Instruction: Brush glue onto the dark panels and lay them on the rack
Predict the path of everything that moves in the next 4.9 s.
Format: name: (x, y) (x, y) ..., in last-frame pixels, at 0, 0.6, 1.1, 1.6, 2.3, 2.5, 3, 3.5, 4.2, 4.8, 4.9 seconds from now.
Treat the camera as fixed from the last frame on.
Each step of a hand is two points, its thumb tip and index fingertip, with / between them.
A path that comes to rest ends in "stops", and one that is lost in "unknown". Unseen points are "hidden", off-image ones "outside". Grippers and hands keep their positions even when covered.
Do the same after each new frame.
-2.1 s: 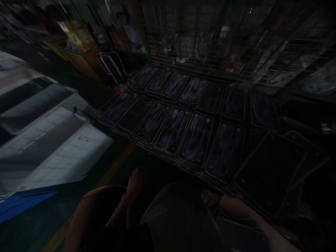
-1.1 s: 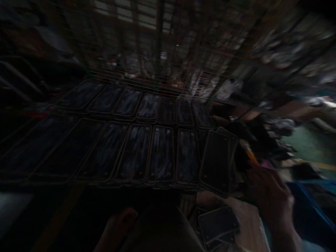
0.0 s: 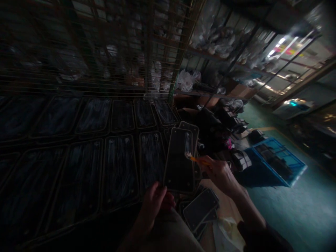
yellow-handled glue brush: (196, 160) (193, 179) (189, 134) (186, 151) (184, 177) (187, 180) (192, 135) (194, 134) (189, 190) (200, 189) (201, 181)
left hand: (169, 184)/(165, 187) (168, 186)/(164, 187) (167, 184)/(164, 183) stops
right hand: (201, 163)/(197, 161) (200, 172)/(196, 173) (193, 136)/(190, 134) (193, 149)/(189, 148) (193, 179)/(189, 178) (198, 172)/(194, 174) (195, 139)/(193, 137) (199, 138)/(196, 135) (199, 195)/(192, 190) (213, 190)/(209, 187) (212, 183)/(209, 180)

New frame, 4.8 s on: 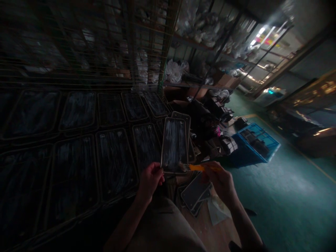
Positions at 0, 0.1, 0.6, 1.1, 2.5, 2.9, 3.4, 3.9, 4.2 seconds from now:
yellow-handled glue brush: (196, 167) (196, 161) (184, 150) (188, 122) (196, 147) (205, 144) (204, 144) (213, 139) (204, 139)
dark panel with tan edging: (175, 145) (175, 145) (179, 144) (182, 143) (183, 142) (186, 142) (189, 142) (195, 136) (191, 131)
left hand: (165, 168)/(163, 167) (165, 168)/(163, 167) (166, 168)/(164, 162) (168, 166)/(163, 160) (168, 165)/(162, 161) (170, 164)/(163, 161) (173, 163)/(166, 162) (177, 158)/(175, 154) (175, 145)/(175, 139)
right hand: (207, 166)/(203, 164) (206, 161)/(203, 159) (193, 144)/(190, 146) (193, 121)/(191, 121) (203, 153)/(199, 151) (212, 148)/(208, 145) (211, 149)/(207, 147) (217, 148)/(214, 144) (197, 151)/(194, 145)

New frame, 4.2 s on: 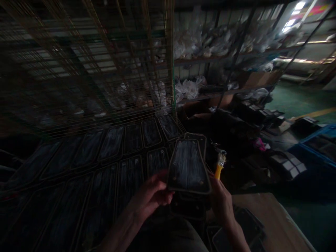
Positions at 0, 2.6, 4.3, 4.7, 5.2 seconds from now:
yellow-handled glue brush: (219, 169) (270, 215) outside outside outside
dark panel with tan edging: (188, 165) (133, 137) stops
right hand: (209, 187)/(205, 178) (266, 230)/(260, 217) outside outside outside

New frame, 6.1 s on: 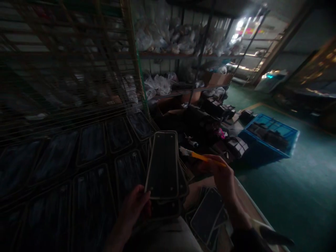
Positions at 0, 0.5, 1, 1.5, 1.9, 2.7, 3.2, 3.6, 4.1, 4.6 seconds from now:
yellow-handled glue brush: (199, 157) (173, 140) (174, 182) (165, 145) (161, 140) (172, 140) (173, 177) (179, 164) (170, 172) (181, 146)
dark panel with tan edging: (163, 165) (160, 167) (158, 164) (158, 165) (157, 165) (160, 165) (160, 165) (161, 166) stops
left hand: (152, 190)/(148, 194) (148, 193)/(146, 197) (148, 193)/(146, 197) (147, 193)/(146, 197) (146, 193)/(146, 196) (146, 194)/(146, 196) (146, 194)/(146, 197) (147, 197)/(145, 198) (147, 198)/(145, 199) (150, 195)/(147, 196)
right hand: (210, 161)/(207, 156) (174, 142)/(172, 139) (181, 186)/(176, 183) (169, 143)/(169, 143) (161, 142)/(160, 140) (177, 141)/(175, 140) (181, 177)/(177, 175) (187, 169)/(184, 166) (175, 167)/(172, 169) (185, 150)/(182, 147)

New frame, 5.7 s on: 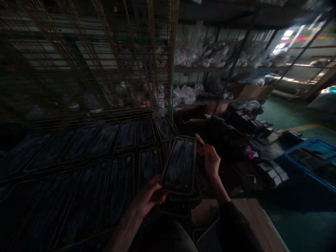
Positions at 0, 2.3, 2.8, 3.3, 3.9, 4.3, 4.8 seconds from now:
yellow-handled glue brush: (204, 143) (188, 160) (195, 159) (191, 146) (197, 189) (189, 178) (182, 143)
dark panel with tan edging: hidden (170, 168) (175, 169) stops
right hand: (206, 148)/(203, 145) (181, 172)/(180, 167) (197, 172)/(189, 163) (192, 150)/(188, 146) (204, 196)/(196, 189) (197, 173)/(192, 174) (184, 146)/(181, 143)

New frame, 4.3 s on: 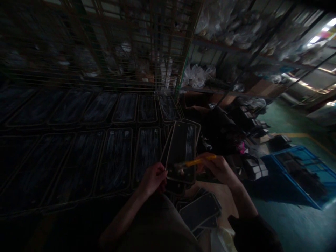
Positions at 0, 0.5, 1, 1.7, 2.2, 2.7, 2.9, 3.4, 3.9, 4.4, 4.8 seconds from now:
yellow-handled glue brush: (193, 162) (189, 127) (189, 163) (197, 128) (199, 134) (188, 156) (192, 174) (204, 174) (200, 140) (205, 132) (193, 126)
right hand: (204, 159)/(196, 159) (192, 130)/(189, 127) (197, 166)/(190, 163) (200, 130)/(197, 127) (205, 136)/(199, 134) (195, 160)/(189, 156) (202, 175)/(195, 172) (215, 168)/(208, 166) (208, 142)/(203, 141) (212, 132)/(207, 131) (198, 128)/(194, 126)

